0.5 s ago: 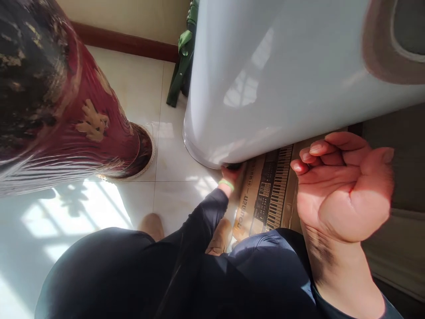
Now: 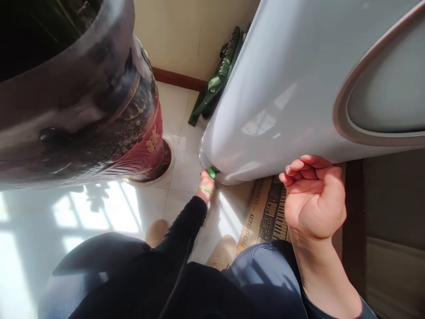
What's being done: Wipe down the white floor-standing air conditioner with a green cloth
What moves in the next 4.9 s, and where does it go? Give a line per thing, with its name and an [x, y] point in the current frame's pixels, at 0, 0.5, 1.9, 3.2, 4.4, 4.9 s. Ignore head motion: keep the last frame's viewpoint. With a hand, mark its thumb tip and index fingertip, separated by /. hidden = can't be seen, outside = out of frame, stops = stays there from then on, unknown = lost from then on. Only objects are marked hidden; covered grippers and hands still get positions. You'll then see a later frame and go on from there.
green cloth: [225, 167] [205, 146] [213, 111] [208, 117] [228, 110] hidden
right hand: [338, 165]/[303, 159] [294, 155]/[269, 154] [319, 169]/[286, 165] [321, 167]/[284, 162] [307, 161]/[275, 156] [302, 160]/[275, 157]

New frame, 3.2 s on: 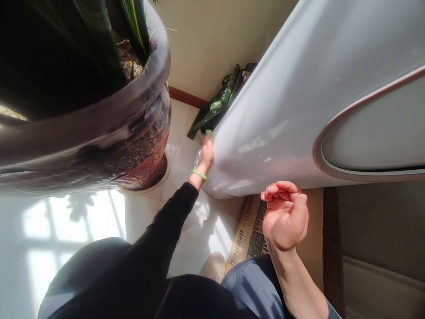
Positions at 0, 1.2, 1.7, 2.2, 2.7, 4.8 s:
green cloth: [209, 134] [229, 132] outside [208, 130] [220, 110] [285, 48]
left hand: [210, 138]/[212, 130] [237, 144]/[233, 125] outside [211, 131]/[213, 127] [223, 113]/[225, 106] [324, 35]/[283, 40]
right hand: [306, 192]/[277, 184] [296, 186]/[269, 179] [291, 184]/[269, 179] [287, 179]/[264, 174] [276, 177]/[253, 174] unknown

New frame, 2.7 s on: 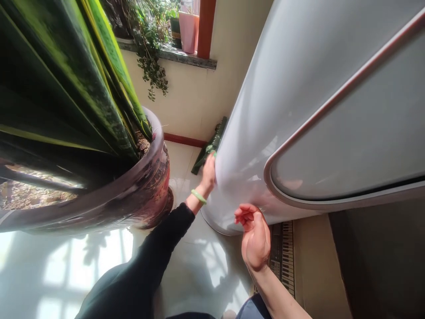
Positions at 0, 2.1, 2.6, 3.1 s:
green cloth: [212, 154] [231, 128] hidden hidden
left hand: [213, 157]/[216, 150] [245, 125]/[232, 121] unknown

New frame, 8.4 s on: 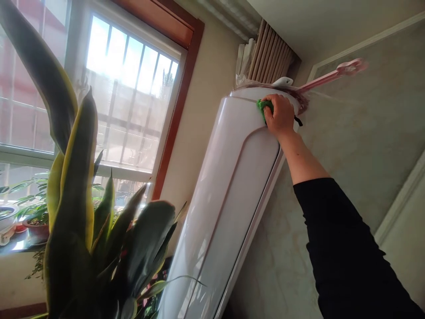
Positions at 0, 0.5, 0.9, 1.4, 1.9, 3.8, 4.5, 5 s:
green cloth: [265, 108] [255, 99] [253, 101] [293, 114] [301, 119] [298, 127] [275, 111] [299, 112]
right hand: [267, 109]/[262, 102] [228, 93]/[233, 91] [259, 101]/[253, 96] [296, 117]/[291, 109] [304, 119]/[300, 113] [298, 128]/[302, 114] [275, 112]/[267, 102] [303, 109]/[295, 104]

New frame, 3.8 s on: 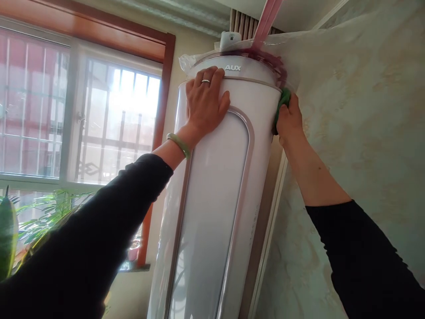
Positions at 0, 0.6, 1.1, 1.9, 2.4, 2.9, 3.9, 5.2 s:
green cloth: [282, 105] [222, 85] [277, 84] [279, 79] [285, 91] [286, 89] [258, 94] [285, 110]
left hand: [229, 98]/[230, 75] [235, 88]/[229, 61] [235, 96]/[233, 61] [234, 96]/[235, 70] [231, 92]/[230, 71] [230, 91]/[230, 72] [226, 83]/[223, 59] [225, 89]/[222, 64]
right hand: [282, 106]/[284, 86] [220, 87]/[208, 76] [280, 78]/[268, 75] [282, 82]/[274, 65] [289, 93]/[289, 72] [285, 106]/[291, 76] [263, 94]/[246, 83] [281, 108]/[281, 102]

